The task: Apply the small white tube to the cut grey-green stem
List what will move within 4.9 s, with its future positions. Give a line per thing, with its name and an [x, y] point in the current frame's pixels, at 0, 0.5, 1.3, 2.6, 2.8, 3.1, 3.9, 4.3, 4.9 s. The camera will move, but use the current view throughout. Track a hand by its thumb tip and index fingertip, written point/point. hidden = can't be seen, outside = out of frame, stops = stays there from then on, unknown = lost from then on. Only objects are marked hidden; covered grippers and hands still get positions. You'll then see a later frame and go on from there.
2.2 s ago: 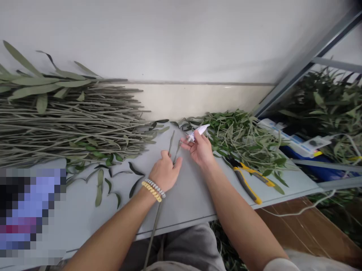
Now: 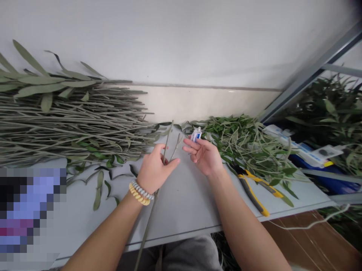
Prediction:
small white and blue tube: [196, 135] [189, 144] [202, 156] [194, 148] [195, 142] [190, 144] [189, 144] stops
forked grey-green stem: [157, 194] [153, 191] [154, 187] [145, 197] [142, 195] [145, 200] stops
left hand: [179, 158]/[169, 149] [177, 155]/[167, 145] [179, 162]/[178, 166] [169, 153]/[165, 157] [171, 156]/[166, 161] [170, 157]/[167, 161] [174, 163]/[169, 168] stops
right hand: [196, 138]/[191, 137] [188, 143]/[181, 142] [208, 156]/[196, 161] [186, 144]/[189, 143] [188, 144]/[190, 137] [185, 149]/[185, 142] [185, 150]/[183, 142] stops

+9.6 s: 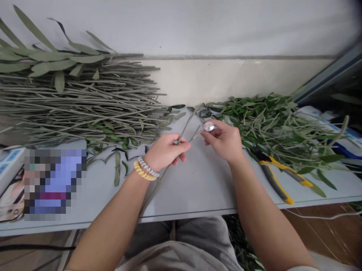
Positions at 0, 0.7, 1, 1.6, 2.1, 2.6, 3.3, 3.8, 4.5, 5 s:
small white and blue tube: [209, 126] [208, 129] [207, 130] [206, 131] [206, 131] [207, 130] [212, 127] [208, 127] [203, 135] [210, 145]
left hand: [190, 145]/[187, 150] [188, 142]/[184, 147] [188, 141]/[185, 146] [187, 141]/[184, 146] [187, 140]/[183, 146] [188, 141]/[184, 146] [192, 144]/[187, 150] [191, 142]/[187, 148] [188, 139]/[184, 144] [180, 130]/[177, 135]
right hand: [202, 132]/[202, 126] [202, 132]/[203, 129] [202, 133]/[202, 131] [201, 135]/[201, 132] [200, 135]/[200, 132] [200, 134]/[202, 131] [203, 128]/[206, 124] [200, 131]/[201, 127] [197, 141]/[197, 136] [206, 131]/[195, 135]

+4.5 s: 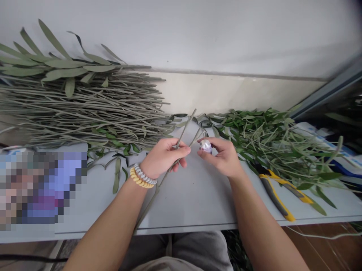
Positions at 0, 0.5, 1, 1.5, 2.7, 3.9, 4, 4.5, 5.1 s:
small white and blue tube: [205, 146] [212, 157] [208, 151] [206, 153] [205, 154] [205, 154] [205, 154] [208, 149] [211, 140]
left hand: [190, 149]/[187, 154] [183, 140]/[180, 145] [183, 141]/[179, 146] stops
right hand: [199, 151]/[199, 147] [209, 143]/[197, 146] [204, 151]/[205, 150] [207, 157]/[203, 153] [204, 157]/[202, 152] [204, 158]/[202, 149] [204, 157]/[202, 150] [206, 149]/[203, 146] [211, 142]/[211, 137]

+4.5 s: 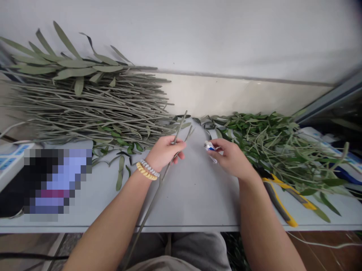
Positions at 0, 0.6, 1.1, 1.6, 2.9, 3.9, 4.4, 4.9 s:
small white and blue tube: [211, 150] [214, 141] [207, 144] [207, 143] [209, 136] [195, 118] [192, 108] [190, 107]
forked grey-green stem: [161, 182] [160, 183] [160, 185] [160, 183] [157, 198] [158, 195] [162, 178] [163, 179]
right hand: [208, 151]/[206, 147] [214, 144]/[215, 138] [206, 145]/[208, 141] [202, 147]/[204, 144] [201, 140]/[206, 140] [189, 125]/[193, 123] [186, 113]/[191, 113] [185, 113]/[190, 112]

